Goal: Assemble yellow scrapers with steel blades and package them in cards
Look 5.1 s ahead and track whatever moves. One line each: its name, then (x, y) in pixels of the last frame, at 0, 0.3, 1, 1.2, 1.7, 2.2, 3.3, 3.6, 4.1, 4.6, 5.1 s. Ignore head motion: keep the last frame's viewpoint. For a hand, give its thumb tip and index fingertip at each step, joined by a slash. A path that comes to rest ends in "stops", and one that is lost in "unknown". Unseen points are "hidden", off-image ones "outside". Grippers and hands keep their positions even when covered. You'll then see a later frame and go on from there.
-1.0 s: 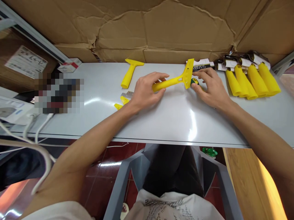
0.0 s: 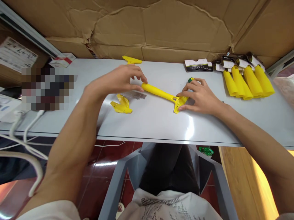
yellow scraper handle: (164, 95) (170, 90) (172, 90) (172, 90) (172, 90) (172, 90) (168, 85) (167, 82) (167, 82) (166, 84) (166, 85)
steel blade: (138, 95) (139, 95) (169, 91) (168, 88) (177, 88) (185, 94) (195, 73) (196, 70) (202, 65) (205, 72) (202, 79)
left hand: (150, 90)/(147, 86) (143, 98)/(140, 94) (173, 85)/(162, 88) (172, 84)/(162, 87) (171, 88)/(166, 91) (179, 102)/(174, 107) (163, 87)/(173, 78) (163, 88)/(172, 77) (160, 88)/(171, 77) (160, 89)/(170, 79) (160, 89)/(169, 80)
right hand: (178, 109)/(178, 98) (177, 104)/(178, 97) (176, 102)/(174, 98) (174, 105)/(174, 104) (187, 87)/(185, 88) (187, 90)/(187, 94) (192, 83)/(194, 72) (189, 84)/(195, 68) (195, 78)/(200, 77) (189, 85)/(193, 76) (183, 92)/(188, 89)

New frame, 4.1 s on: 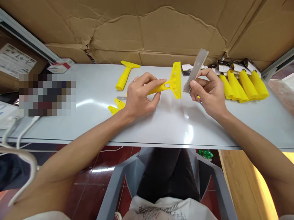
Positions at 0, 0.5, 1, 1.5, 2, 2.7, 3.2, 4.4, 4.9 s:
yellow scraper handle: (163, 87) (163, 89) (162, 90) (163, 93) (165, 97) (164, 95) (165, 95) (163, 91) (163, 93)
steel blade: (196, 70) (198, 77) (196, 84) (195, 98) (185, 92) (184, 91) (185, 91) (183, 81) (183, 83)
left hand: (157, 93)/(167, 82) (157, 93)/(166, 83) (157, 94)/(165, 84) (160, 97)/(168, 89) (163, 100)/(171, 94) (161, 97)/(169, 92) (161, 98)/(170, 91) (163, 93)/(171, 86) (163, 94)/(170, 88)
right hand: (189, 83)/(195, 82) (184, 89)/(188, 80) (179, 96)/(184, 93) (184, 94)/(182, 91) (184, 92)/(182, 88) (179, 95)/(185, 69) (179, 93)/(183, 96) (179, 96)/(181, 93) (178, 97)/(181, 91)

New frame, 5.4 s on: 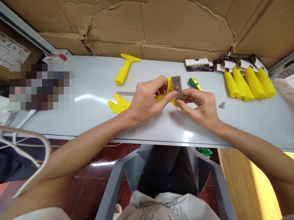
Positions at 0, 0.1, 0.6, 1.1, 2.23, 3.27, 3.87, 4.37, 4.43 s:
yellow scraper handle: (162, 97) (160, 97) (119, 78) (128, 80) (157, 102) (161, 102) (166, 101) stops
steel blade: (178, 89) (176, 87) (130, 46) (141, 59) (176, 95) (181, 97) (185, 94) stops
yellow clamp plate: (115, 108) (115, 108) (115, 108) (128, 122) (182, 92) (176, 97) (180, 94) stops
yellow clamp plate: (122, 101) (122, 101) (122, 101) (133, 106) (147, 109) stops
left hand: (177, 92)/(171, 92) (178, 91)/(169, 92) (117, 35)/(127, 54) (142, 58)/(137, 63) (178, 97)/(173, 99) (179, 100)/(177, 99) (184, 99)/(182, 101) stops
right hand: (176, 102)/(175, 99) (173, 102)/(176, 94) (150, 113)/(145, 110) (145, 120)/(148, 124) (182, 91)/(187, 76) (173, 97)/(182, 93) (180, 93)/(185, 93) stops

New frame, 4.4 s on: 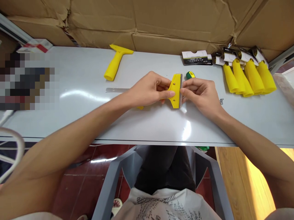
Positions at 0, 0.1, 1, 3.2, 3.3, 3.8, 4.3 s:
yellow scraper handle: (161, 98) (160, 98) (160, 97) (146, 90) (146, 89) (147, 88) (150, 93)
steel blade: (181, 91) (180, 91) (179, 89) (192, 110) (192, 111) (191, 108) (191, 113)
yellow clamp plate: (175, 91) (174, 91) (174, 89) (186, 109) (186, 110) (185, 107) (187, 112)
small metal screw: hidden hidden hidden hidden hidden (220, 97) (191, 99)
left hand: (179, 95)/(177, 98) (178, 95)/(177, 98) (177, 95)/(176, 97) (173, 105)/(178, 109) (173, 106)/(177, 110) (173, 102)/(177, 109) (180, 111)/(180, 120)
right hand: (174, 90)/(180, 89) (174, 91)/(180, 90) (175, 90)/(180, 90) (225, 99)/(226, 99) (224, 97)/(225, 98) (220, 96)/(223, 96) (192, 97)/(192, 100)

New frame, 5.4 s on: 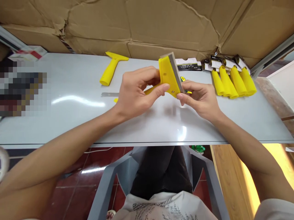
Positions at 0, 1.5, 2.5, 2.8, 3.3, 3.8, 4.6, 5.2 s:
yellow scraper handle: (152, 90) (148, 109) (147, 109) (147, 109) (148, 110) (148, 113) (153, 104) (156, 94)
steel blade: (176, 73) (172, 92) (172, 92) (172, 93) (172, 91) (172, 91) (175, 86) (176, 84)
yellow clamp plate: (169, 77) (168, 93) (168, 93) (168, 94) (168, 94) (169, 96) (169, 88) (169, 85)
small metal screw: (165, 75) (165, 87) (165, 87) (165, 88) (165, 89) (166, 91) (166, 83) (166, 82)
small metal screw: hidden hidden (211, 101) (203, 90) (171, 103) (172, 105) hidden hidden
left hand: (176, 84)/(171, 87) (170, 96)/(168, 96) (172, 97)/(168, 96) (171, 97)/(168, 96) (175, 99)/(167, 98) (173, 101)/(170, 100) (176, 96)/(171, 93) (173, 98)/(166, 96)
right hand: (176, 99)/(173, 93) (210, 102)/(208, 102) (213, 101)/(215, 100) (202, 90)/(206, 90) (170, 105)/(171, 105) (172, 106)/(172, 105) (167, 104)/(173, 91) (179, 106)/(172, 96)

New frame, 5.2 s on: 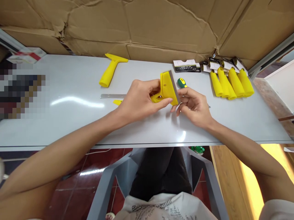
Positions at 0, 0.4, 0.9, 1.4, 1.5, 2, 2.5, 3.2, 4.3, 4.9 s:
yellow scraper handle: (155, 97) (142, 99) (140, 100) (140, 101) (141, 101) (141, 101) (142, 100) (139, 99) (147, 94) (147, 96)
steel blade: (175, 87) (175, 112) (172, 118) (171, 121) (172, 120) (173, 120) (174, 119) (171, 115) (178, 111) (178, 112)
yellow clamp plate: (168, 88) (171, 112) (168, 118) (167, 120) (168, 120) (169, 120) (170, 120) (167, 116) (174, 112) (174, 113)
green and yellow screwdriver: (183, 84) (183, 84) (188, 91) (189, 83) (188, 82) (186, 84) (184, 82) (181, 78) (182, 73) (187, 76)
left hand: (172, 101)/(165, 98) (166, 106)/(166, 108) (166, 110)/(163, 112) (164, 113)/(162, 115) (164, 113)/(163, 115) (166, 112)/(163, 113) (166, 113)/(164, 113) (166, 107)/(163, 110) (171, 103)/(168, 107) (170, 103)/(168, 107)
right hand: (178, 109)/(171, 99) (214, 69)/(211, 68) (186, 95)/(181, 78) (181, 88)/(201, 50) (180, 91)/(201, 53) (180, 90)/(199, 57) unknown

